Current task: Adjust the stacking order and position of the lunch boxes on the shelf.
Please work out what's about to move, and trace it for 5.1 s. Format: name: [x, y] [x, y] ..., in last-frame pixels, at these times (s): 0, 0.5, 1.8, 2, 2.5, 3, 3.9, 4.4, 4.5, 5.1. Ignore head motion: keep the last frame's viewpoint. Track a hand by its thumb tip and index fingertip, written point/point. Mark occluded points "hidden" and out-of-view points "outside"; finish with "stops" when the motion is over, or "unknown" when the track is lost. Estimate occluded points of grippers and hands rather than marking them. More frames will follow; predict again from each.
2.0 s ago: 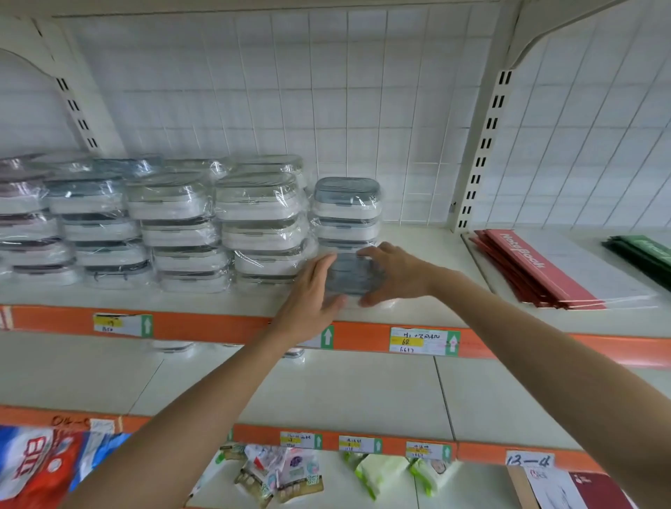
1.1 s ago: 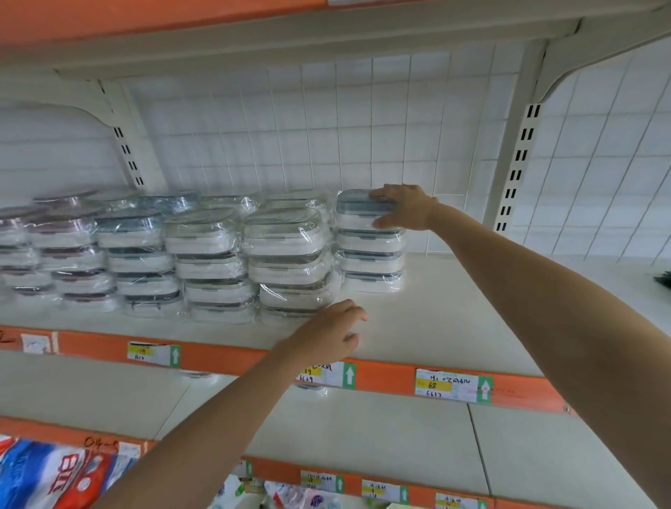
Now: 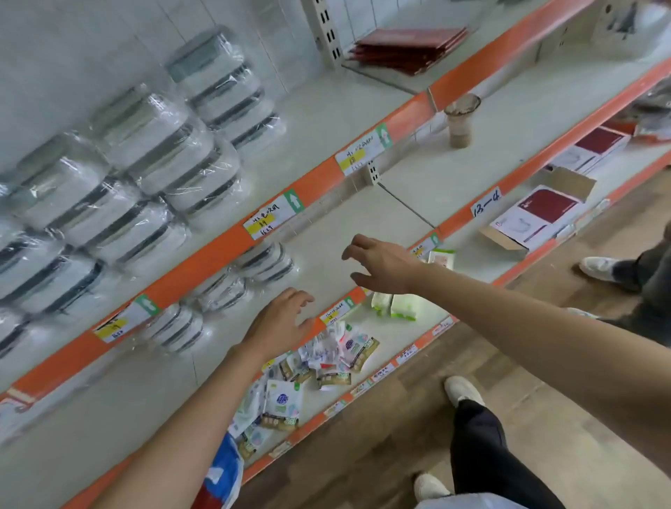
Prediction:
blue-lidded lunch box: hidden [258, 249] [279, 256] [297, 266] [295, 266] [287, 292] [274, 166] [290, 148] [288, 145] [275, 157]
blue-lidded lunch box: [258, 258] [258, 258] [294, 270] [316, 277] [315, 276] [317, 275] [343, 153] [285, 81] [274, 89] [260, 131]
blue-lidded lunch box: [269, 267] [269, 267] [304, 278] [324, 283] hidden hidden [308, 281] stops
blue-lidded lunch box: [279, 274] [279, 274] [311, 290] [332, 297] hidden hidden [324, 301] stops
left hand: [313, 315]/[314, 296] [292, 306]/[285, 284] [284, 283]/[267, 258] [307, 283]/[289, 273] [299, 283]/[278, 250] [294, 313]/[266, 282] [282, 177]/[257, 157] [278, 157]/[249, 129] [267, 163]/[246, 142] [238, 178]/[241, 172]
right hand: [350, 270]/[344, 251] [337, 274]/[339, 251] [318, 294]/[319, 267] [333, 300]/[334, 268] [308, 291]/[314, 244] [313, 298]/[319, 256] [340, 139]/[340, 115] [284, 71]/[278, 34] [278, 84]/[272, 55] [276, 130]/[259, 101]

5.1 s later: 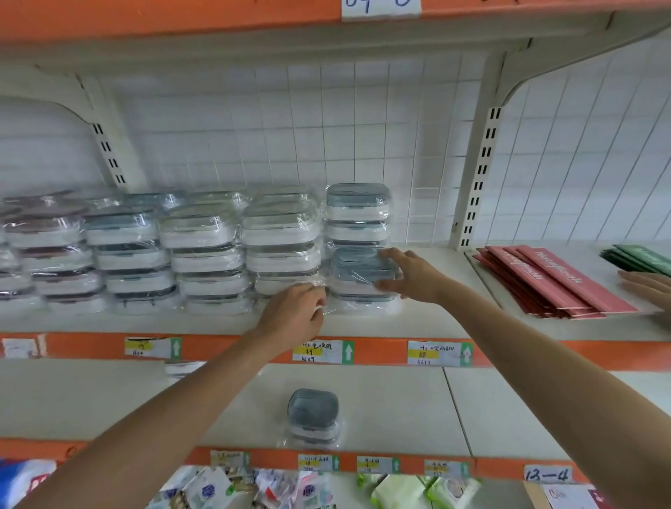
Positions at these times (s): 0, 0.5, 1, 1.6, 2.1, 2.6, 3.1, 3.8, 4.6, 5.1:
blue-lidded lunch box: [313, 408] [313, 408] [313, 408] [313, 408] [324, 413] [279, 428] [274, 458] [292, 330] [329, 196] [365, 222]
blue-lidded lunch box: [315, 434] [315, 434] [315, 434] [315, 434] [315, 434] [312, 424] [314, 442] [396, 357] [361, 244] [359, 257]
left hand: [319, 302]/[324, 297] [307, 319]/[311, 313] [283, 409]/[286, 409] [304, 459]/[311, 422] [315, 435]/[325, 386] [271, 453]/[277, 401] [263, 491]/[274, 428] [288, 376]/[280, 295] [332, 226]/[320, 162] [368, 237]/[373, 200]
right hand: [374, 284]/[377, 253] [368, 279]/[376, 251] [334, 391]/[337, 393] [342, 463]/[353, 443] [366, 465]/[378, 449] [316, 444]/[334, 399] [308, 470]/[334, 430] [397, 415]/[428, 337] [364, 260]/[378, 216] [388, 266]/[397, 226]

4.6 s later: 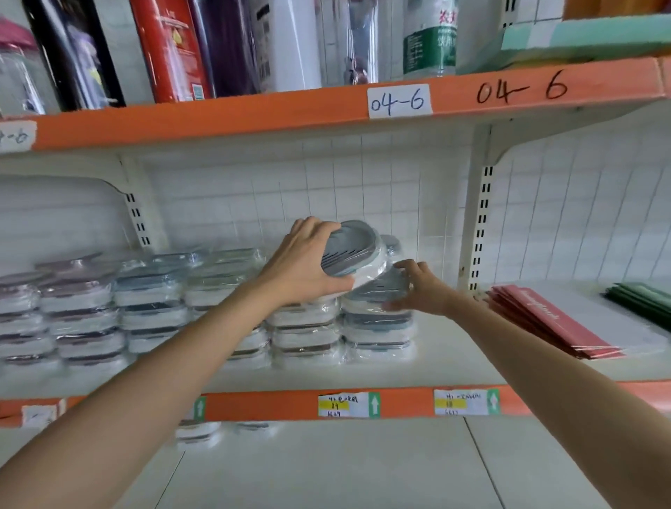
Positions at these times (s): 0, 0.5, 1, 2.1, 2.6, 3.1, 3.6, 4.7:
blue-lidded lunch box: [352, 253] [380, 273] [385, 272] hidden hidden hidden hidden hidden
green-lidded lunch box: hidden hidden hidden hidden [260, 396] [264, 385] [265, 404] [294, 459]
green-lidded lunch box: hidden hidden hidden hidden [264, 410] [265, 401] [266, 420] [285, 490]
green-lidded lunch box: hidden hidden hidden [261, 413] [261, 413] [265, 413] [265, 433] [289, 483]
green-lidded lunch box: hidden hidden hidden [266, 428] [266, 428] [264, 425] [266, 446] [292, 507]
left hand: [357, 280]/[342, 223] [386, 287]/[387, 252] [379, 278]/[381, 247] outside/[251, 478] [239, 463]/[251, 437] [256, 408]/[258, 373] [243, 430]/[252, 393] [267, 482]/[286, 452]
right hand: [383, 310]/[392, 267] [407, 314]/[410, 274] [402, 316]/[416, 282] outside/[320, 490] [280, 475]/[299, 453] [260, 437]/[291, 409] [261, 457]/[282, 435] [293, 479]/[319, 425]

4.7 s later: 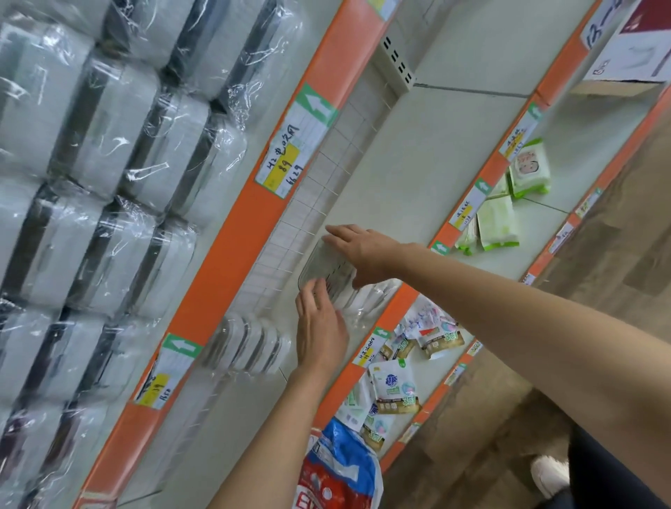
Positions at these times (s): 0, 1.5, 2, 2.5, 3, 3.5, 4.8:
green-lidded lunch box: [327, 269] [413, 237] [341, 244] [216, 29] outside outside outside
green-lidded lunch box: [354, 295] [346, 280] [204, 386] [6, 312] outside outside outside
left hand: [335, 309]/[323, 276] [366, 306]/[313, 267] [255, 428]/[157, 342] [88, 379]/outside outside outside outside
right hand: [350, 283]/[323, 229] [441, 271]/[427, 205] [410, 290]/[369, 165] [330, 109]/outside outside outside outside

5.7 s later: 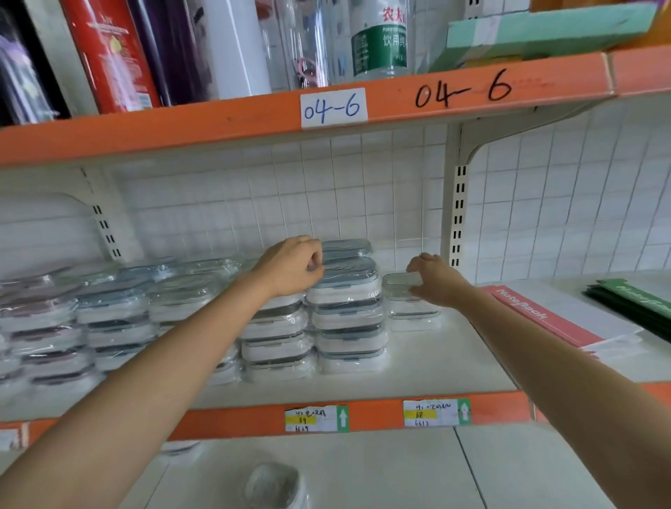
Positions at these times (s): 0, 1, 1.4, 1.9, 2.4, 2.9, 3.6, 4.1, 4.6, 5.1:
green-lidded lunch box: [273, 487] [273, 487] [273, 485] [276, 485] outside outside [380, 397] [448, 273] [412, 271] [411, 278]
green-lidded lunch box: outside outside outside outside [287, 501] outside [261, 381] [381, 236] [354, 242] [406, 232]
left hand: [322, 266]/[319, 265] outside outside outside outside/[285, 471] outside/[277, 501] [261, 432]/[252, 336] [384, 261]/[370, 202] [362, 253]/[357, 212] [412, 250]/[402, 208]
right hand: [411, 286]/[408, 266] outside outside/[301, 488] [278, 505]/[299, 462] outside outside [366, 438]/[424, 380] [440, 283]/[469, 263] [419, 275]/[413, 261] [409, 249]/[410, 205]

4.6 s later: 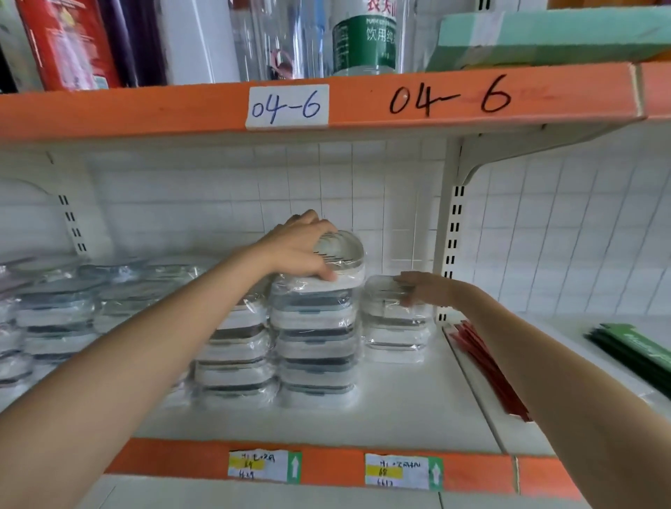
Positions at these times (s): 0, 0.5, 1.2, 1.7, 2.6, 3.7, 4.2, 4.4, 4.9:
green-lidded lunch box: [330, 262] [390, 256] [393, 274] [390, 281] [390, 281] hidden hidden hidden hidden
stack of brownish-lidded lunch boxes: [135, 444] [135, 444] [135, 444] [135, 444] [135, 444] [141, 437] [150, 419] [149, 425] [179, 470]
left hand: [336, 276]/[338, 229] [394, 277]/[389, 228] [349, 284]/[346, 269] [342, 289]/[341, 284] outside [94, 485]/[120, 459] [118, 446]/[139, 408] [114, 451]/[137, 411] [136, 506]/[164, 464]
right hand: [403, 303]/[399, 285] [390, 276]/[399, 225] [399, 285]/[400, 258] [404, 291]/[383, 266] outside [130, 487]/[160, 467] [131, 470]/[175, 430] [133, 473]/[171, 440] outside/[198, 498]

